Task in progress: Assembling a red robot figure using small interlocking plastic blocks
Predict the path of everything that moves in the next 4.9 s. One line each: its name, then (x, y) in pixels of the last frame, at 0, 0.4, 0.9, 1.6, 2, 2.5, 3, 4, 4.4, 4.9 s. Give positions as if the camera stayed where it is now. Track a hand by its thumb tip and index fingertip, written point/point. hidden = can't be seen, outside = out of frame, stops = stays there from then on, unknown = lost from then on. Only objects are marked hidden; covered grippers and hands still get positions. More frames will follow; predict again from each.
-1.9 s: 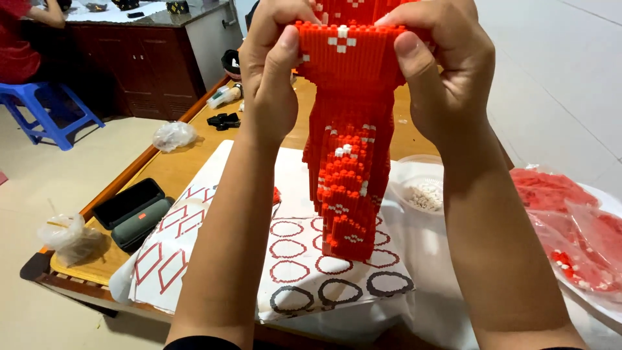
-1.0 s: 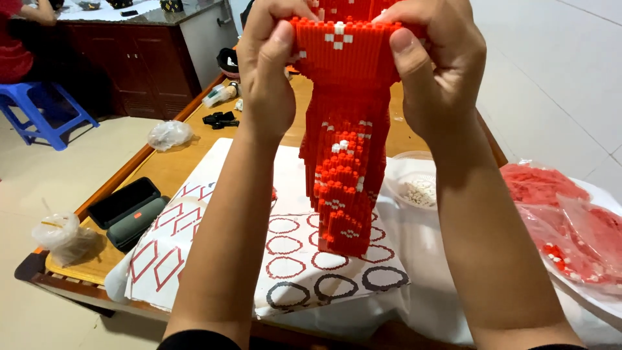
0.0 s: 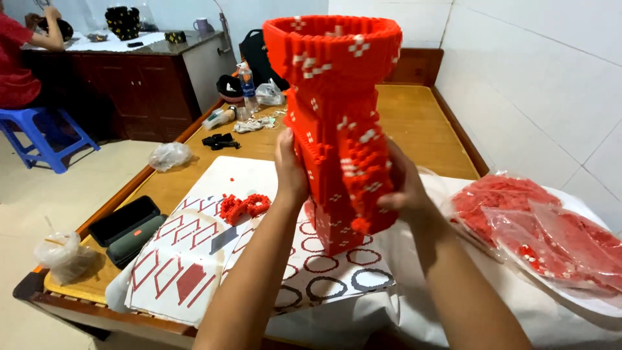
left hand: (285, 131)/(297, 130) (313, 141)/(288, 144) (314, 172)/(285, 161) (294, 79)/(308, 51) (300, 77)/(306, 52) (292, 70)/(309, 51) (265, 36)/(284, 55) (265, 39)/(282, 59) (265, 20)/(293, 38) (293, 34)/(288, 61)
right hand: (377, 211)/(370, 135) (416, 185)/(394, 144) (432, 173)/(415, 157) (420, 58)/(397, 66) (421, 60)/(398, 68) (420, 57)/(395, 57) (419, 50)/(398, 67) (417, 54)/(396, 69) (406, 64)/(387, 53) (377, 93)/(385, 48)

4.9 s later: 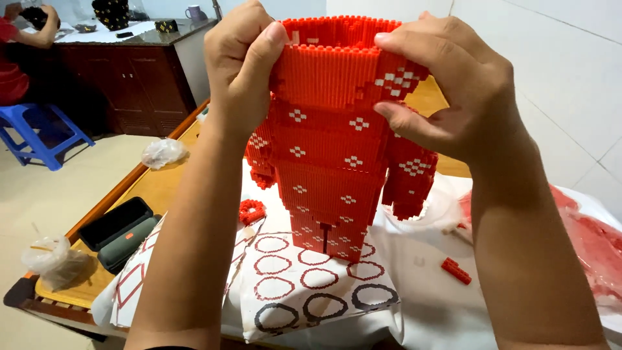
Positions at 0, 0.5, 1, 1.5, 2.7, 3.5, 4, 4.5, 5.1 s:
red block robot figure: (328, 157) (328, 158) (329, 159) (327, 161) (334, 161) (335, 164) (339, 161) stops
left hand: (275, 26)/(272, 58) (275, 25)/(268, 60) (343, 117)/(332, 38) (341, 116)/(329, 40) (332, 230)/(265, 197) (326, 210)/(291, 172) (349, 236)/(280, 201) (371, 239)/(274, 181) (349, 251)/(281, 189)
right hand: (378, 98)/(388, 43) (378, 94)/(386, 40) (342, 111)/(371, 42) (347, 114)/(365, 43) (409, 195)/(429, 131) (402, 195)/(457, 131) (439, 177)/(423, 164) (411, 200)/(423, 167) (419, 191)/(392, 166)

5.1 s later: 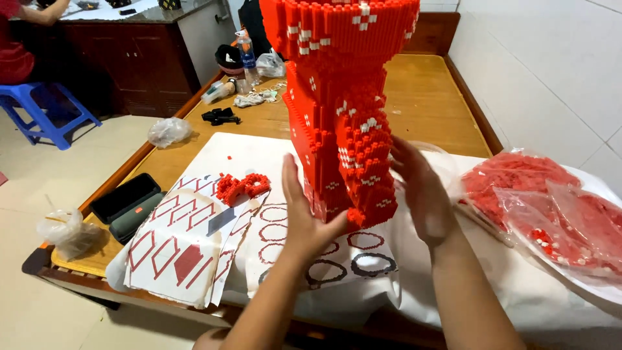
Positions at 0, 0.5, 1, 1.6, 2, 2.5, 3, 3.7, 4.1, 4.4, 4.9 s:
red block robot figure: (340, 128) (332, 129) (324, 124) (325, 113) (327, 116) (334, 112) (334, 97) (342, 99) (345, 99) (343, 97) (348, 100)
left hand: (347, 215)/(282, 154) (337, 215)/(293, 147) (351, 216)/(309, 174) (327, 201)/(307, 190) (322, 184)/(304, 182) (319, 178)/(314, 166) (328, 149)/(309, 143) (339, 141)/(308, 130) (331, 151)/(315, 147) (328, 156)/(307, 151) (327, 152)/(314, 137)
right hand: (415, 153)/(391, 134) (383, 189)/(357, 150) (367, 139)/(359, 120) (361, 165)/(375, 148) (357, 159)/(355, 148) (363, 165)/(354, 147) (358, 160)/(350, 154) (363, 158)/(359, 146) (361, 159)/(365, 138) (363, 157)/(362, 145) (367, 135)/(370, 120)

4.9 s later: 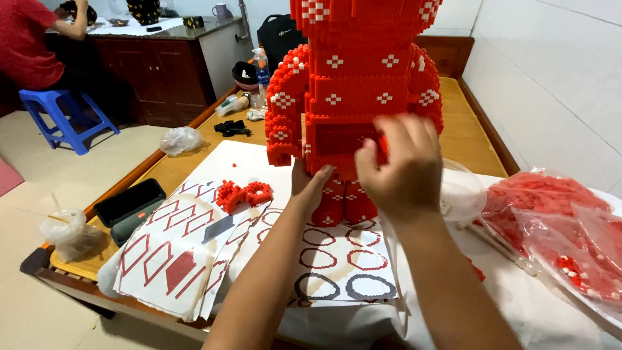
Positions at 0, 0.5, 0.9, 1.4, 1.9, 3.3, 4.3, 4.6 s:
red block robot figure: (356, 110) (355, 110) (357, 112) (356, 111) (356, 108) (351, 102) (325, 94) (317, 92)
left hand: (332, 162)/(320, 148) (333, 164)/(323, 145) (332, 165)/(322, 143) (333, 163)/(319, 150) (336, 160)/(321, 150) (327, 162)/(306, 146) (306, 156)/(299, 144) (299, 150)/(288, 145)
right hand: (374, 142)/(377, 127) (321, 114)/(329, 75) (317, 120)/(330, 78) (362, 197)/(373, 206) (374, 187)/(387, 187) (386, 174)/(381, 155) (346, 229)/(354, 186) (378, 207)/(369, 192)

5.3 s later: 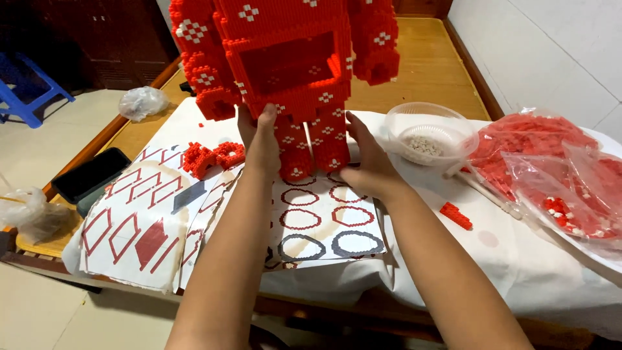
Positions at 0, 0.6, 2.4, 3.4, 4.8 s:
red block robot figure: (287, 31) (325, 45) (326, 49) (321, 45) (317, 69)
left hand: (275, 103)/(259, 94) (304, 110)/(280, 92) (188, 33)/(158, 5) outside unknown
right hand: (337, 172)/(344, 107) (357, 142)/(356, 112) (364, 128)/(361, 114) outside outside

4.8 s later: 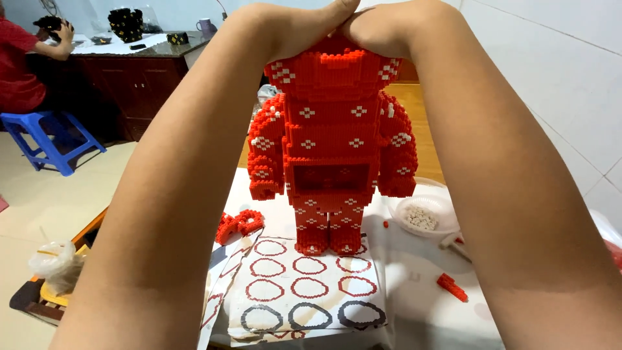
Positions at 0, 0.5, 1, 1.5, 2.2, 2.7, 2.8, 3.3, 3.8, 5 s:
red block robot figure: (332, 152) (334, 151) (336, 151) (338, 150) (339, 150) (339, 152) (340, 150) (340, 151) (346, 149) (347, 150)
bunch of small red block rings: (240, 225) (240, 225) (240, 225) (240, 225) (240, 225) (240, 225) (240, 225) (240, 225) (240, 226) (215, 222)

